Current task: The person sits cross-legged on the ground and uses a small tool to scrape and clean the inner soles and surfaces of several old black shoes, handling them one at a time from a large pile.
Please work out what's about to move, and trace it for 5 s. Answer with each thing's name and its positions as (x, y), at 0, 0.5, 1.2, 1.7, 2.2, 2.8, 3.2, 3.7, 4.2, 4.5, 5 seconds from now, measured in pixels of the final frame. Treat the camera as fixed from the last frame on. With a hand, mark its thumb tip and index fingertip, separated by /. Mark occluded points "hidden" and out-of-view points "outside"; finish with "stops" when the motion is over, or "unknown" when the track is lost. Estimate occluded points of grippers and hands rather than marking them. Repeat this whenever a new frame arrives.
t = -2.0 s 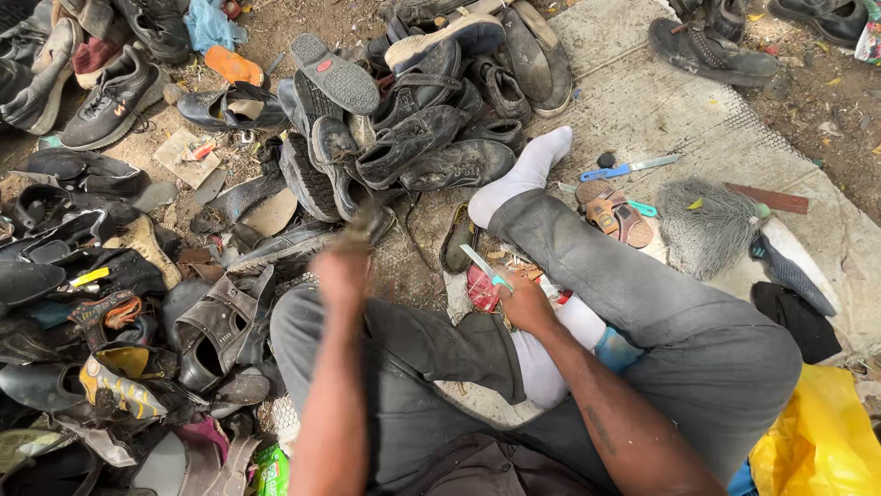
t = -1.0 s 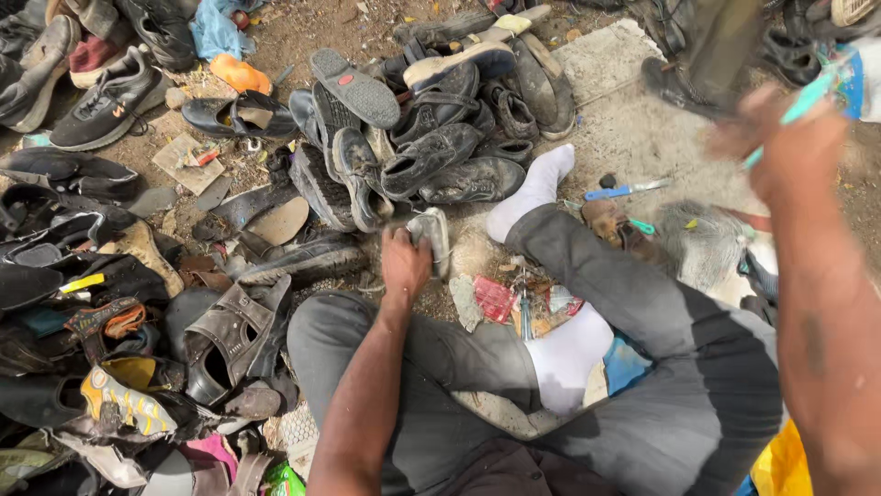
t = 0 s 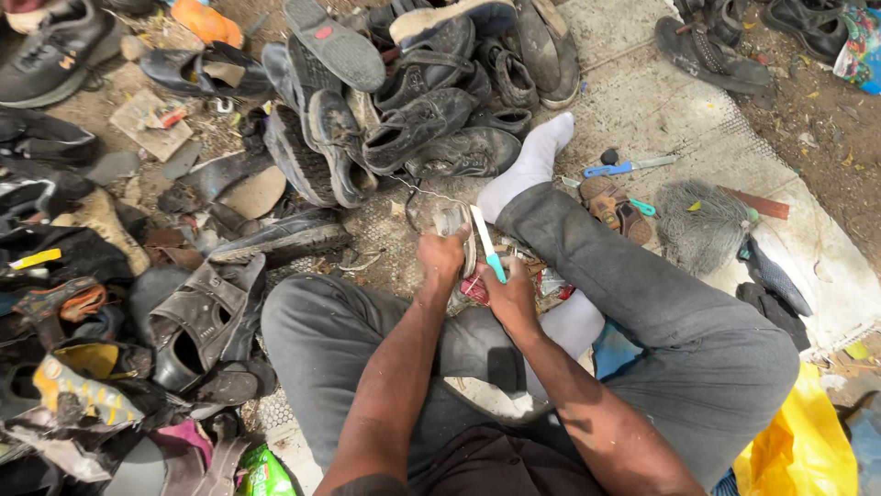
teal-handled knife: (491, 254) (493, 254) (513, 246) (524, 267) (525, 271) (508, 283) (501, 286) (484, 291) (463, 284) (517, 263) (509, 228)
small worn grey shoe: (457, 237) (460, 239) (475, 245) (477, 245) (477, 254) (477, 260) (475, 253) (465, 239) (450, 231) (453, 236) (487, 261)
left hand: (466, 227)/(448, 240) (459, 222)/(450, 242) (480, 240)/(474, 231) (478, 236)/(475, 230) (476, 242)/(478, 237) (475, 246)/(477, 235) (476, 237)/(472, 234) (456, 223)/(454, 220) (437, 216)/(428, 217) (438, 216)/(434, 214) (498, 235)/(482, 222)
right hand: (484, 267)/(493, 268) (483, 273)/(493, 258) (520, 262)/(512, 256) (536, 285)/(533, 265) (544, 281)/(538, 265) (517, 289)/(511, 277) (512, 302)/(512, 294) (491, 306)/(492, 292) (473, 307)/(468, 291) (509, 284)/(514, 267) (494, 255)/(494, 238)

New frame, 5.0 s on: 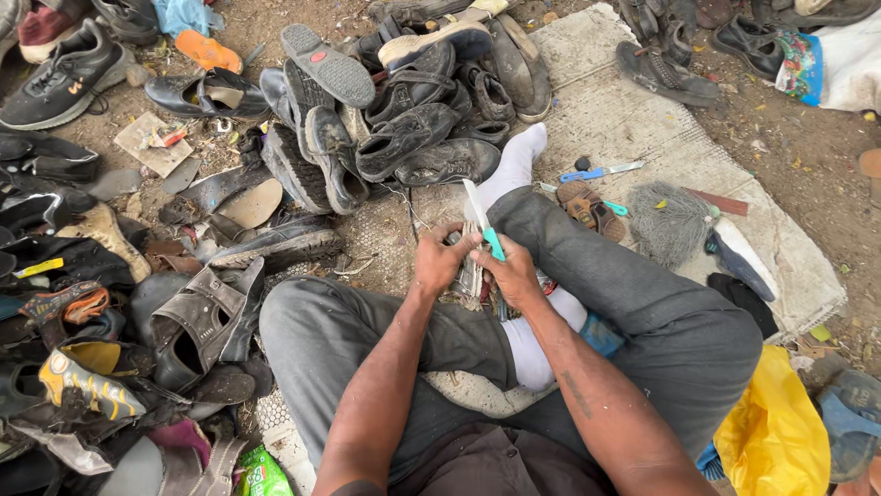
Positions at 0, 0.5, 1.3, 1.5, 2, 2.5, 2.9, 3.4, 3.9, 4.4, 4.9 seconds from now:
teal-handled knife: (487, 230) (506, 192) (503, 155) (502, 157) (488, 168) (480, 171) (491, 168) (499, 230) (648, 116) (496, 276) (498, 282)
small worn grey shoe: (468, 262) (480, 260) (431, 220) (432, 227) (450, 227) (436, 227) (368, 233) hidden hidden hidden hidden
small brown shoe sole: hidden hidden (473, 171) (472, 177) (472, 189) (453, 197) (461, 195) (483, 272) hidden hidden hidden
dusty black shoe: (406, 141) (406, 141) (406, 141) (406, 141) (406, 141) (406, 141) (406, 141) (406, 141) (406, 141) (398, 170) (414, 236)
blue-handled screwdriver: (491, 278) (491, 278) (491, 278) (491, 278) (491, 278) (491, 278) (491, 278) (491, 278) (491, 278) (492, 298) (492, 317)
pale grey scrap of shoe material: (463, 254) (463, 254) (463, 254) (463, 254) (463, 254) (463, 254) (463, 254) (463, 254) (463, 254) (463, 254) (470, 304)
left hand: (477, 236)/(463, 227) (460, 239)/(463, 220) (400, 231)/(400, 220) (397, 237)/(398, 230) (441, 235)/(439, 233) (419, 228)/(414, 242) (320, 220)/(329, 221) (287, 185)/(288, 198) (387, 192)/(375, 174) (387, 214)/(368, 213) (405, 271)/(392, 264)
right hand: (474, 255)/(474, 241) (493, 215)/(493, 218) (481, 151)/(489, 171) (483, 159)/(494, 176) (470, 175)/(486, 185) (462, 179)/(472, 189) (474, 169)/(478, 181) (498, 247)/(500, 252) (559, 184)/(563, 178) (485, 285)/(494, 284) (490, 312)/(501, 315)

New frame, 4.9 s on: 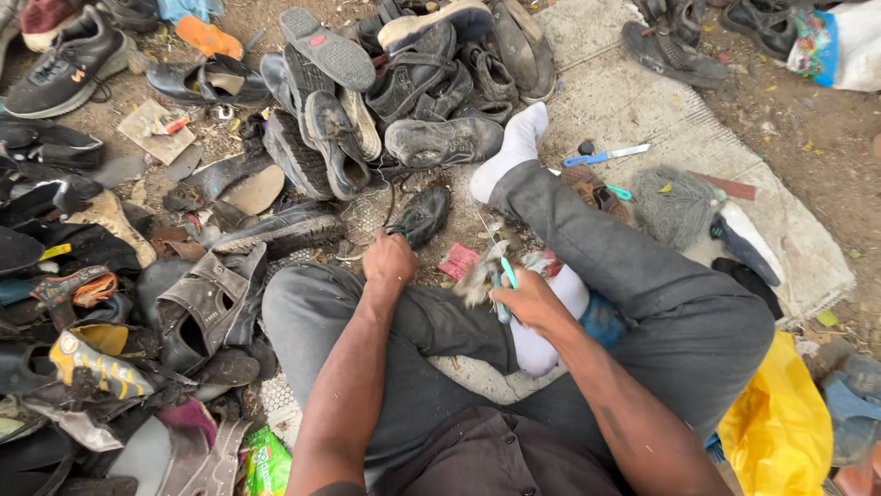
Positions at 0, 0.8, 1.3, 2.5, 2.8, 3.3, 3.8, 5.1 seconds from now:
teal-handled knife: (504, 263) (606, 159) (494, 243) (452, 247) (458, 258) (466, 271) (476, 284) (480, 277)
dusty black shoe: (418, 219) (435, 205) (441, 214) (451, 215) (451, 220) (454, 224) (470, 234) (486, 241)
blue-handled screwdriver: (498, 296) (590, 127) (611, 154) stops
pale grey scrap of shoe material: (478, 276) (601, 129) (613, 134) stops
left hand: (410, 254)/(397, 247) (431, 246)/(423, 238) (445, 241)/(435, 236) (442, 248)/(437, 248) (444, 251)/(441, 249) (454, 247)/(450, 246) (469, 248)/(465, 244) (468, 234)/(475, 233)
right hand: (495, 293)/(507, 297) (594, 172)/(619, 178) (493, 257)/(497, 249) (463, 266)/(467, 258) (476, 282)/(471, 263) (472, 277)/(470, 284) (475, 293)/(475, 299) (472, 285)/(470, 291)

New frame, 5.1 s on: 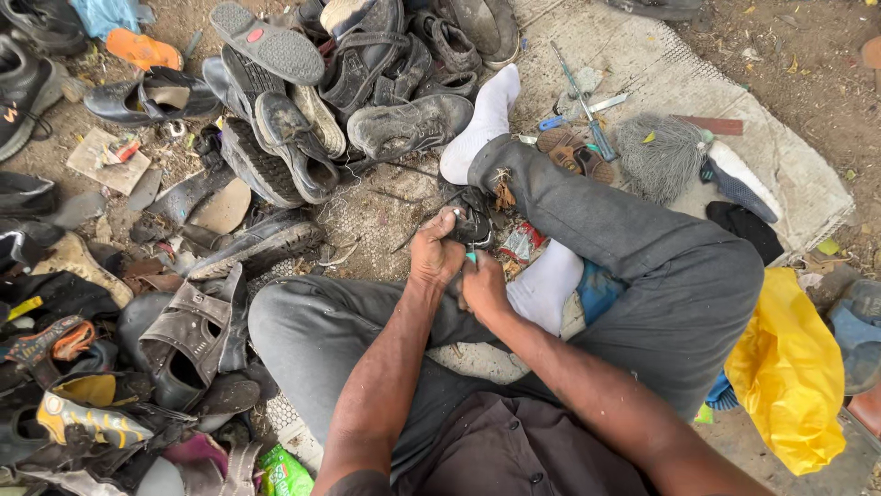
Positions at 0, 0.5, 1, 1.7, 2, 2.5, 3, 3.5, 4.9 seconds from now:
teal-handled knife: (471, 255) (484, 267) (476, 214) (471, 239) (472, 235) (472, 252) (479, 280) (494, 266) (454, 206)
dusty black shoe: (468, 220) (482, 218) (429, 231) (426, 227) (435, 226) (445, 228) (437, 208) (451, 209) (444, 228)
left hand: (450, 214)/(458, 212) (470, 241)/(480, 241) (460, 204)/(452, 207) (447, 194)/(437, 202) (434, 183)/(433, 196) (420, 184)/(420, 197) (443, 214)/(426, 194) (467, 217)/(437, 196) (441, 224)/(422, 231)
right hand: (464, 265)/(463, 270) (480, 277)/(474, 274) (479, 218)/(482, 214) (472, 255)/(475, 252) (478, 243)/(478, 244) (479, 260)/(480, 258) (481, 286)/(485, 288) (497, 279)/(500, 282) (463, 218)/(456, 203)

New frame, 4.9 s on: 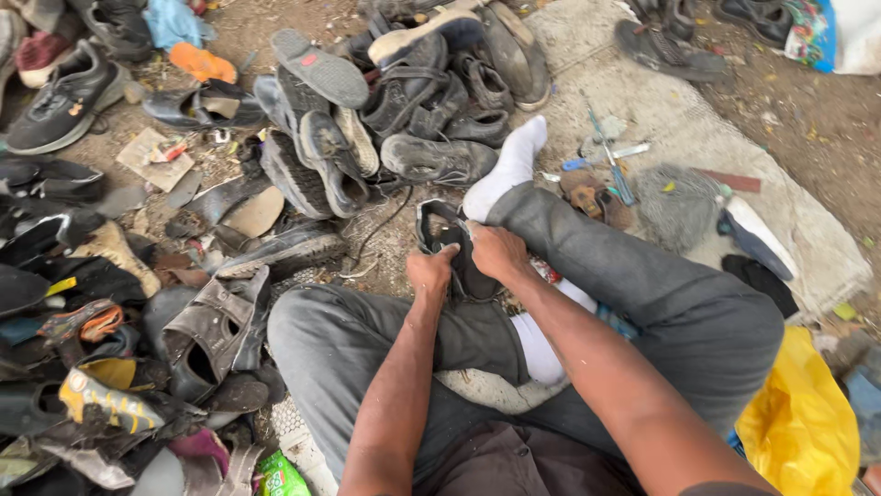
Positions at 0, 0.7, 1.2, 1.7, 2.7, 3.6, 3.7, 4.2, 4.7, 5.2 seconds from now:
teal-handled knife: (468, 227) (464, 240) (485, 254) (485, 290) (488, 267) (492, 239) (506, 245) (516, 246) (527, 247) (532, 234)
dusty black shoe: (456, 248) (451, 249) (450, 256) (450, 259) (458, 243) (466, 243) (477, 257) hidden hidden hidden
grey-black sneaker with pale sole edge: (332, 163) (332, 163) (332, 163) (332, 163) (332, 163) (332, 163) (332, 163) (325, 145) (388, 193) (456, 235)
left hand: (454, 243)/(434, 249) (441, 247)/(433, 252) (434, 249)/(431, 262) (428, 255)/(423, 260) (451, 249)/(419, 246) (303, 232)/(305, 224) (349, 206)/(346, 201) (363, 193)/(352, 179) (407, 231)/(388, 239) (443, 268)/(431, 266)
right hand: (476, 239)/(470, 225) (484, 268)/(474, 246) (500, 274)/(490, 255) (492, 300)/(479, 279) (499, 281)/(497, 268) (478, 272)/(492, 267) (495, 279)/(503, 277) (596, 163)/(604, 163) (519, 261)/(518, 276) (533, 252)/(527, 270)

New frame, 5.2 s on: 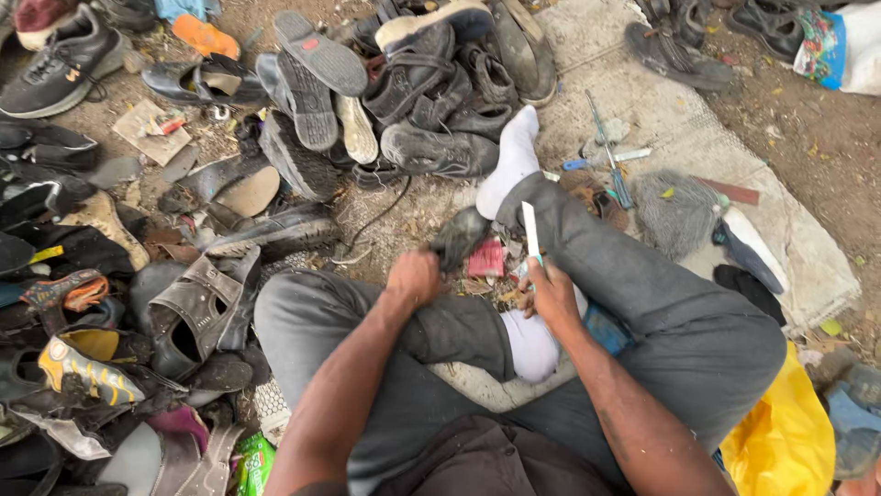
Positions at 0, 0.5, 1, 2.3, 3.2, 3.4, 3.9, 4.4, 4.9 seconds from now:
teal-handled knife: (534, 245) (483, 268) (490, 283) (494, 310) (508, 310) (508, 281) (520, 289) (495, 249) (488, 252)
grey-black sneaker with pale sole edge: (457, 240) (466, 224) (466, 228) (485, 245) (509, 243) (513, 241) (484, 254) (464, 244) (463, 236)
left hand: (441, 271)/(429, 268) (451, 256)/(447, 253) (462, 266)/(453, 264) (493, 266)/(489, 265) (512, 245)/(512, 254) (512, 244)/(513, 251) (501, 271)/(498, 267) (485, 228)/(475, 228) (475, 219)/(467, 225)
right hand: (533, 263)/(526, 281) (492, 283)/(495, 270) (498, 298)/(499, 273) (489, 313)/(494, 315) (501, 324)/(509, 319) (501, 292)/(505, 291) (514, 297)/(512, 298) (494, 255)/(496, 253) (490, 262)/(490, 256)

